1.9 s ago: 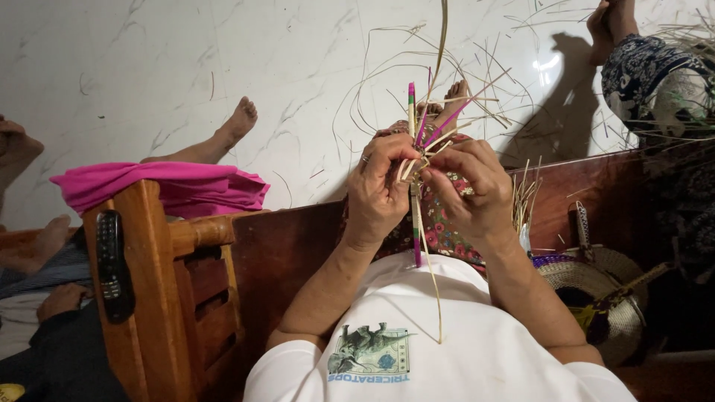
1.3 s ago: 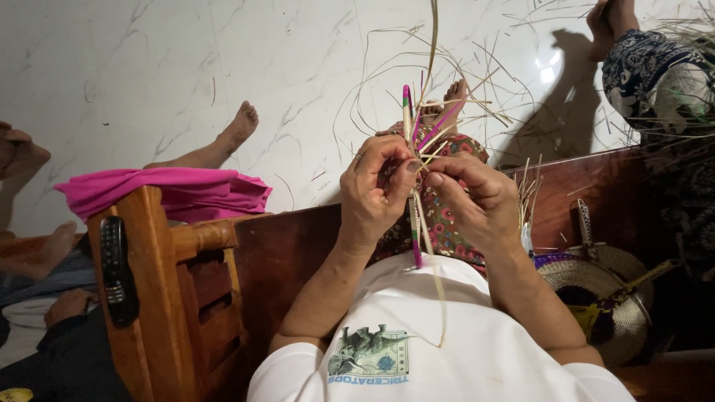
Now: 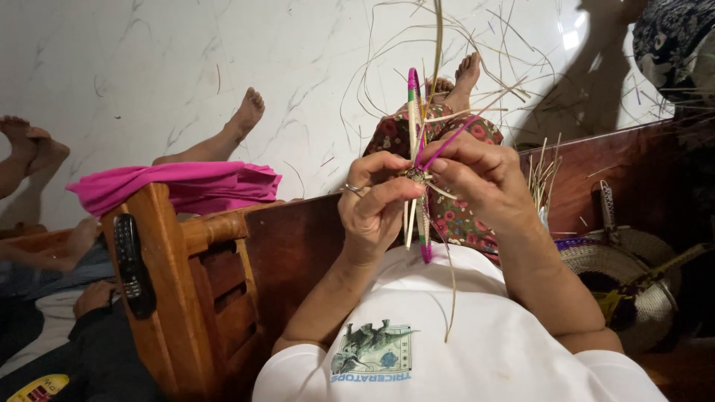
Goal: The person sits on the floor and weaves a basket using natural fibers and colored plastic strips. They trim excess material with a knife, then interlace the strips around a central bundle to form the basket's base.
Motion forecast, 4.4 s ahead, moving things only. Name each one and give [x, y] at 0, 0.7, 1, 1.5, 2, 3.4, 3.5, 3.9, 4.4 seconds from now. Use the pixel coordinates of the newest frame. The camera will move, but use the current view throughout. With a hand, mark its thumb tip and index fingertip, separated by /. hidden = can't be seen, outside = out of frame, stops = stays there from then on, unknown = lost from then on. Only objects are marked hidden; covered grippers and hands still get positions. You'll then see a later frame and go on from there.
woven straw fan with magenta trim and loose strips: [419, 171] [437, 166] [441, 164] [442, 168] [449, 166] [442, 165] [443, 166] [448, 166] [462, 172]
left hand: [411, 190]/[421, 189] [446, 195]/[452, 190] [447, 196]/[458, 192] [447, 197]/[458, 194] [458, 207]/[469, 199] [444, 207]/[455, 201] [446, 207]/[457, 199] [454, 213]/[464, 208] [468, 227]/[477, 221]
right hand: [435, 167]/[420, 162] [449, 164]/[454, 167] [458, 163]/[464, 165] [467, 152]/[471, 150] [464, 146]/[458, 146] [454, 180]/[449, 173] [453, 179]/[450, 174] [471, 190]/[459, 187] [488, 212]/[483, 211]

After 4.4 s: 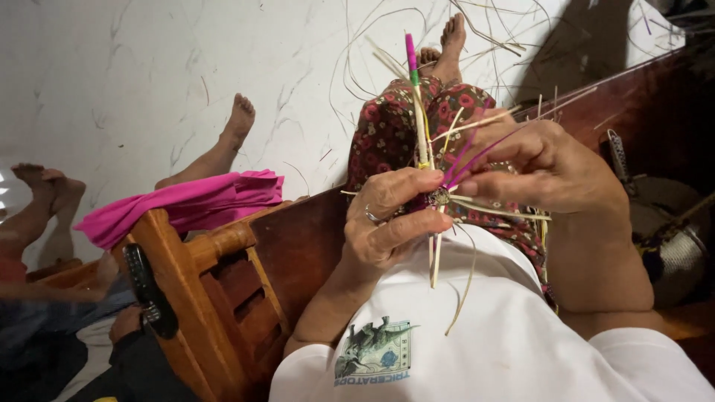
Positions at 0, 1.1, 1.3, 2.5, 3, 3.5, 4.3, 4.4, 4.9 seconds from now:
woven straw fan with magenta trim and loose strips: [428, 162] [431, 160] [432, 159] [417, 173] [412, 169] [415, 164] [408, 156] stops
left hand: [439, 220]/[448, 213] [445, 222]/[448, 212] [439, 227]/[447, 218] [419, 241]/[426, 240] [409, 249]/[422, 244] [422, 252]/[423, 237] [402, 229]/[409, 224] [403, 229]/[407, 223] [400, 215]/[403, 207]
right hand: [462, 200]/[458, 199] [466, 213]/[461, 200] [462, 246]/[449, 225] [441, 244]/[430, 222] [429, 195]/[427, 195] [434, 205]/[437, 172] [426, 207]/[415, 179] [422, 208]/[414, 176] [435, 194]/[428, 192]

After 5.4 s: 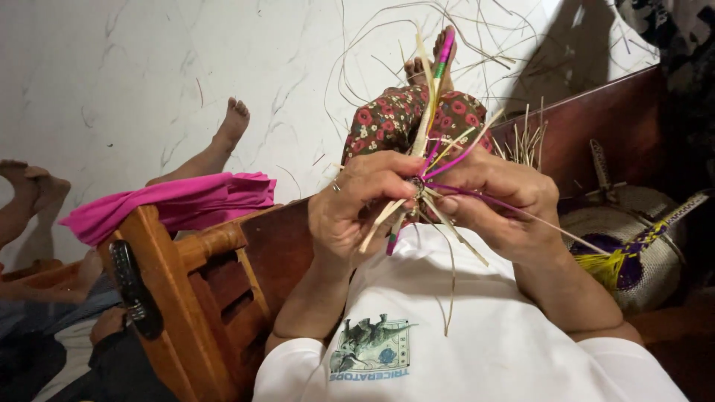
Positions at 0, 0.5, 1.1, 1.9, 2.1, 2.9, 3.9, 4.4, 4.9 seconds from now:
woven straw fan with magenta trim and loose strips: [422, 162] [417, 175] [417, 170] [415, 168] [414, 165] [406, 161] [391, 162] [391, 156] [391, 155]
left hand: [414, 206]/[412, 188] [404, 214]/[409, 197] [403, 207]/[411, 192] [410, 202]/[413, 188] [406, 200]/[408, 184] [409, 189]/[410, 181] [379, 166]/[385, 158] [385, 160]/[386, 152] [381, 176]/[382, 157]
right hand: [437, 199]/[438, 194] [433, 210]/[434, 197] [437, 204]/[433, 184] [433, 197]/[434, 186] [444, 195]/[442, 181] [431, 192]/[426, 185] [413, 177]/[395, 179] [411, 167]/[394, 170] [413, 161]/[426, 142]

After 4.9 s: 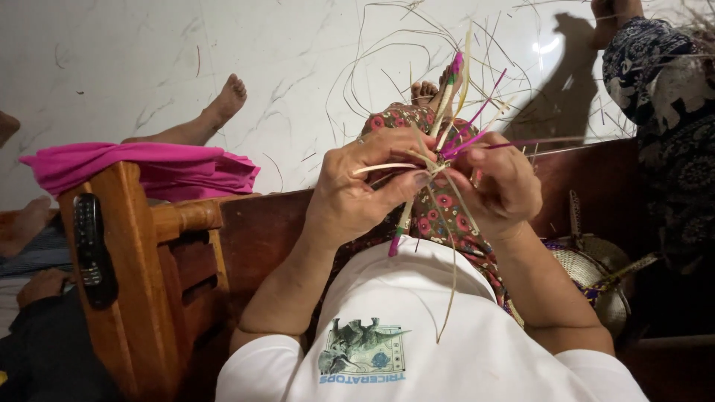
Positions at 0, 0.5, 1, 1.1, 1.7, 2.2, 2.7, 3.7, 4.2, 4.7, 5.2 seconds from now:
left hand: [424, 176]/[431, 158] [430, 180]/[432, 166] [428, 175]/[433, 172] [429, 173]/[435, 170] [436, 170]/[432, 166] [426, 164]/[427, 156] [431, 166]/[439, 158] [417, 169]/[428, 167] [441, 182]/[441, 166] [434, 169]/[420, 154] [438, 173]/[432, 167]
right hand: [442, 172]/[461, 155] [444, 188]/[433, 182] [442, 179]/[427, 177] [448, 177]/[434, 175] [441, 192]/[430, 187] [430, 178]/[424, 181] [444, 168]/[422, 165] [429, 194]/[424, 184] [446, 199]/[448, 198] [404, 170]/[420, 144] [443, 170]/[444, 168]

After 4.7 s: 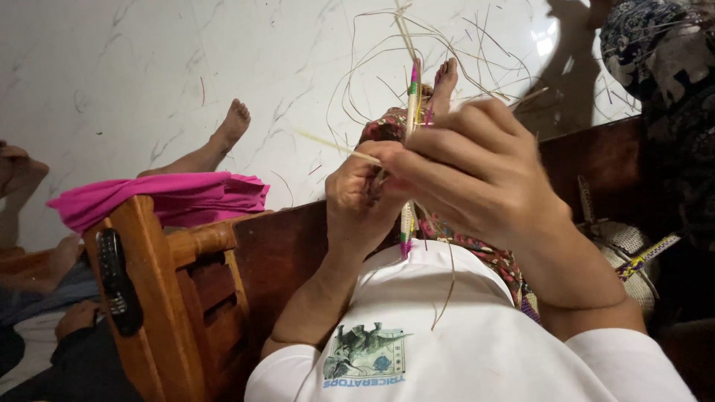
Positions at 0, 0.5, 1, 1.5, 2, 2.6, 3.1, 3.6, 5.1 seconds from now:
woven straw fan with magenta trim and loose strips: [410, 160] [417, 163] [419, 162] [418, 161] [416, 160] [399, 161] [397, 158] [404, 157] [428, 153]
left hand: [414, 174]/[403, 160] [420, 177]/[414, 171] [418, 172]/[419, 167] [421, 172]/[420, 170] [412, 173]/[418, 168] [398, 173]/[394, 161] [400, 168]/[399, 153] [404, 158]/[406, 148] [391, 172]/[404, 154]
right hand: [380, 179]/[391, 153] [426, 173]/[428, 171] [439, 172]/[439, 176] [409, 238]/[409, 228] [393, 228]/[387, 212] [426, 194]/[410, 180] [421, 159]/[391, 148] [414, 151]/[404, 138] [417, 153]/[436, 157]

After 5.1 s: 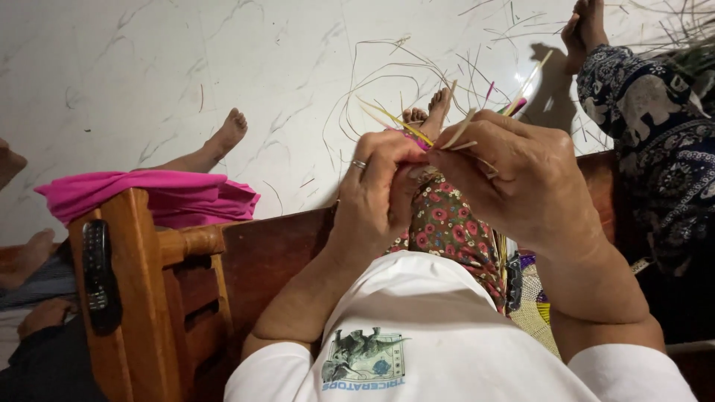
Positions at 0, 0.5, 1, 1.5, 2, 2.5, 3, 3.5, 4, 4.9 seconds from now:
woven straw fan with magenta trim and loose strips: [441, 151] [449, 150] [443, 152] [446, 152] [448, 148] [445, 154] [442, 156] [443, 155] [444, 161] [457, 158]
left hand: [407, 166]/[417, 152] [430, 163]/[438, 154] [420, 161]/[432, 150] [435, 168]/[434, 151] [430, 170]/[428, 155] [427, 161]/[426, 157] [429, 168]/[428, 162] [425, 171]/[427, 156] [422, 166]/[425, 161] [444, 173]/[437, 165]
right hand: [431, 151]/[448, 155] [440, 179]/[435, 144] [443, 178]/[437, 155] [449, 154]/[458, 141] [431, 171]/[432, 162] [455, 198]/[435, 185] [433, 158]/[453, 145] [433, 156]/[433, 145] [421, 201]/[421, 203] [462, 193]/[470, 183]

